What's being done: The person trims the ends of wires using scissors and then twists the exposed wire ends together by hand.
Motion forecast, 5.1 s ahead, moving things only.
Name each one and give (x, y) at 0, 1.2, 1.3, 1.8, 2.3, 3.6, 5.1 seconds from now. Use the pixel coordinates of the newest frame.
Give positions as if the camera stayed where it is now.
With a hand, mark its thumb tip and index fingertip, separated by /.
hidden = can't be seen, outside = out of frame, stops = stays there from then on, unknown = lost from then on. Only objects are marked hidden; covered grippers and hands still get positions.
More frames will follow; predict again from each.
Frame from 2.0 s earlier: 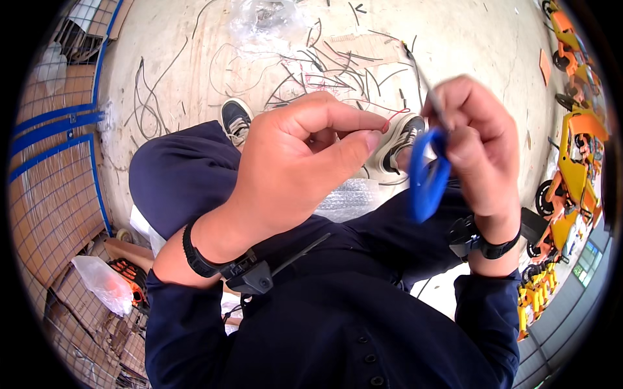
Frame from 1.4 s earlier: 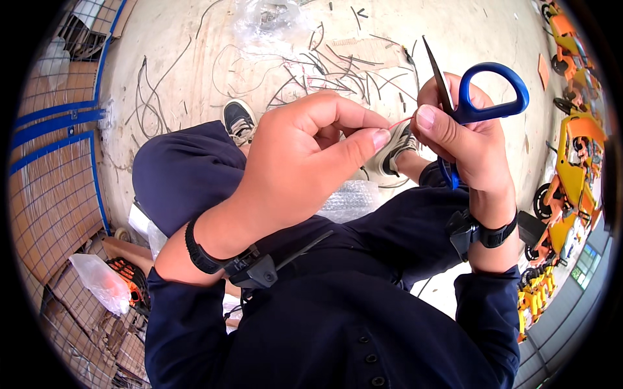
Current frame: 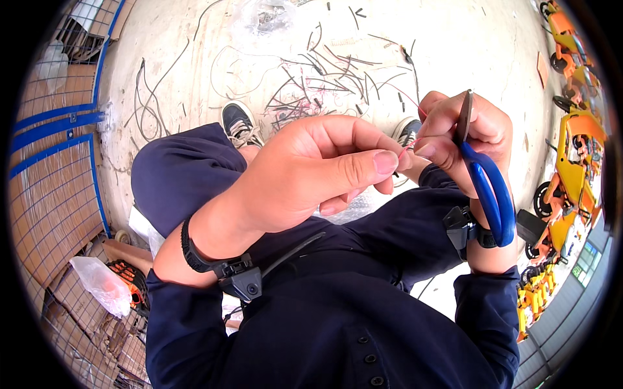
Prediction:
blue-handled scissors: (467, 151) (403, 163) (401, 161) (399, 152) (403, 161) (449, 132) (452, 139)
thin red wire: (409, 149) (392, 121) (391, 118) (383, 104) (387, 110) (394, 110) (401, 150)
left hand: (383, 155)/(398, 160) (371, 146)/(381, 131) (369, 141)/(378, 129) (361, 132)/(371, 124) (362, 132)/(374, 114) (370, 134)/(377, 118) (378, 153)/(383, 143)
right hand: (413, 149)/(427, 136) (400, 150)/(406, 151) (399, 148)/(404, 152) (399, 137)/(400, 140) (398, 148)/(394, 145) (429, 137)/(407, 52) (413, 149)/(410, 158)

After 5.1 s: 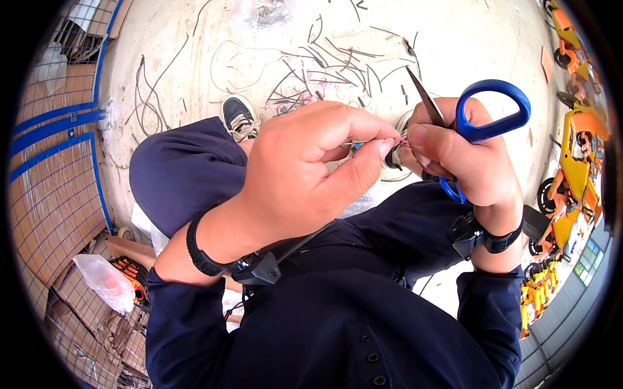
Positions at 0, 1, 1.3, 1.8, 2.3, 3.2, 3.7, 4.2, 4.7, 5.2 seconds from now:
blue-handled scissors: (456, 130) (459, 124) (459, 137) (478, 138) (479, 156) (453, 94) (412, 163) (403, 159) (408, 158) (424, 131)
thin red wire: (402, 142) (402, 138) (397, 131) (408, 126) (411, 141) (391, 109) (391, 110) (393, 113) stops
left hand: (378, 145)/(383, 134) (377, 145)/(384, 135) (375, 138)/(383, 137) (387, 151)/(387, 141) (383, 132)/(404, 150) (373, 139)/(382, 131) (363, 142)/(377, 131) (369, 141)/(383, 131) stops
right hand: (415, 141)/(411, 150) (423, 133)/(422, 149) (407, 132)/(409, 134) (417, 122)/(421, 112) (417, 135)/(425, 120) (409, 122)/(423, 80) (419, 142)/(406, 79) (409, 139)/(392, 77) (413, 135)/(393, 74) (433, 102)/(413, 51)

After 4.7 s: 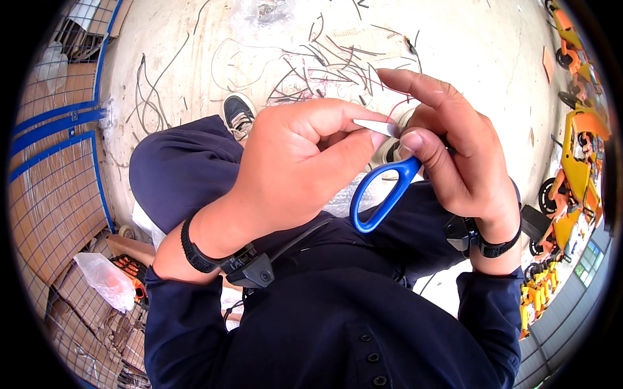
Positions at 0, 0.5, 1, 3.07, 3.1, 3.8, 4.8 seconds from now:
blue-handled scissors: (409, 156) (425, 129) (403, 160) (400, 149) (403, 149) (403, 160) (463, 108)
left hand: (369, 138)/(380, 126) (371, 140)/(382, 127) (368, 142)/(388, 123) (367, 124)/(384, 116) (367, 123)/(384, 115) (362, 135)/(382, 117) (370, 133)/(381, 120)
right hand: (413, 133)/(393, 71) (434, 100)/(414, 48) (413, 138)/(396, 65) (413, 116)/(405, 47) (415, 112)/(408, 45) (405, 136)/(399, 54) (468, 80)/(466, 17)

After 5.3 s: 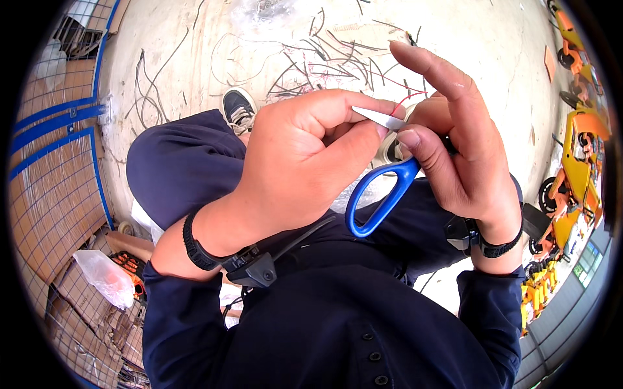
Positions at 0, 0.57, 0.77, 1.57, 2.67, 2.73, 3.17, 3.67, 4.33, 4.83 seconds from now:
blue-handled scissors: (409, 156) (408, 152) (425, 137) (363, 96) (385, 141) stops
thin red wire: (400, 102) (399, 99) (400, 102) (369, 58) (408, 134) (407, 134) (416, 148) (408, 140) (389, 114) (384, 111)
left hand: (369, 128)/(388, 111) (366, 126)/(382, 112) (365, 131)/(381, 120) (346, 84)/(362, 79) (385, 156)/(392, 134) (381, 152)/(388, 132) (386, 141)/(388, 130) (380, 147)/(380, 132) (372, 122)/(368, 113) (373, 119)/(367, 107)
right hand: (408, 131)/(407, 47) (407, 123)/(409, 42) (428, 102)/(430, 29) (376, 107)/(382, 86) (415, 114)/(415, 118) (412, 112)/(412, 119) (421, 121)/(418, 166) (416, 111)/(415, 159) (407, 117)/(413, 109) (397, 118)/(402, 111)

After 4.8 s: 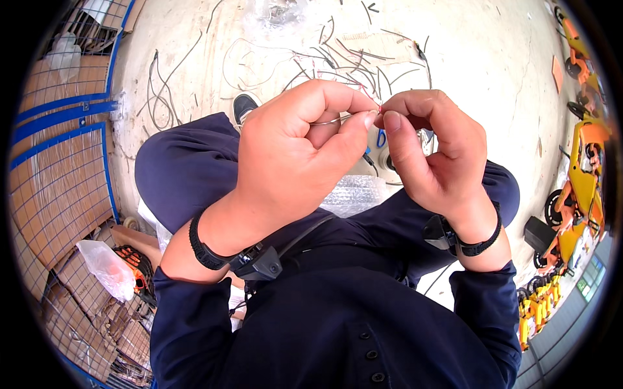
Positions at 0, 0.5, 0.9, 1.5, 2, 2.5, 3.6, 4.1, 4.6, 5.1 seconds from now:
thin red wire: (378, 113) (382, 119) (385, 121) (386, 101) (380, 89) (394, 73) (397, 105) (450, 67) (419, 103) (397, 131)
left hand: (366, 120)/(361, 110) (368, 123)/(366, 112) (371, 123)/(370, 114) (370, 117)/(369, 108) (364, 102)/(366, 92) (369, 123)/(394, 85) (332, 88)/(337, 88) (256, 68)/(259, 76) (373, 106)/(358, 96) (391, 136)/(375, 127)
right hand: (391, 120)/(394, 112) (390, 124)/(392, 117) (392, 119)/(400, 120) (397, 106)/(407, 110) (384, 106)/(375, 97) (406, 86)/(389, 92) (471, 134)/(464, 136) (590, 148)/(582, 137) (450, 129)/(445, 128) (408, 143)/(406, 137)

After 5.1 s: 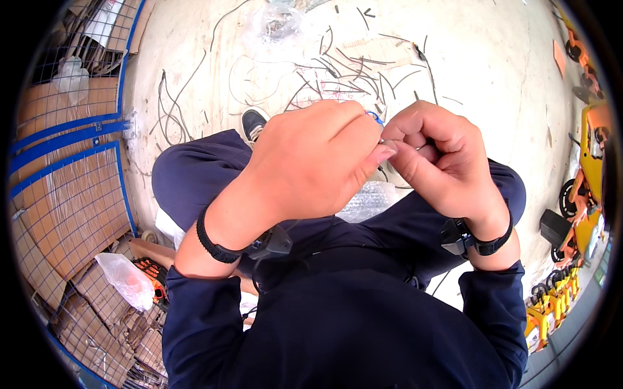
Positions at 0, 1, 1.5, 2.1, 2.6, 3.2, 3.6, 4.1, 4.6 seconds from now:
thin red wire: (384, 142) (389, 155) (389, 158) (384, 155) (377, 136) (373, 132) (388, 130) (380, 144) (383, 152)
left hand: (379, 148)/(362, 141) (366, 153)/(368, 157) (380, 160)/(379, 137) (374, 152)/(369, 143) (366, 149)/(368, 133) (354, 144)/(358, 134) (351, 134)/(348, 132) (372, 152)/(381, 129) (355, 145)/(379, 131)
right hand: (396, 152)/(393, 147) (412, 171)/(394, 173) (403, 171)/(402, 167) (400, 162)/(398, 158) (394, 149)/(393, 144) (388, 156)/(383, 148) (405, 149)/(403, 148) (398, 153)/(397, 150) (397, 159)/(395, 158)

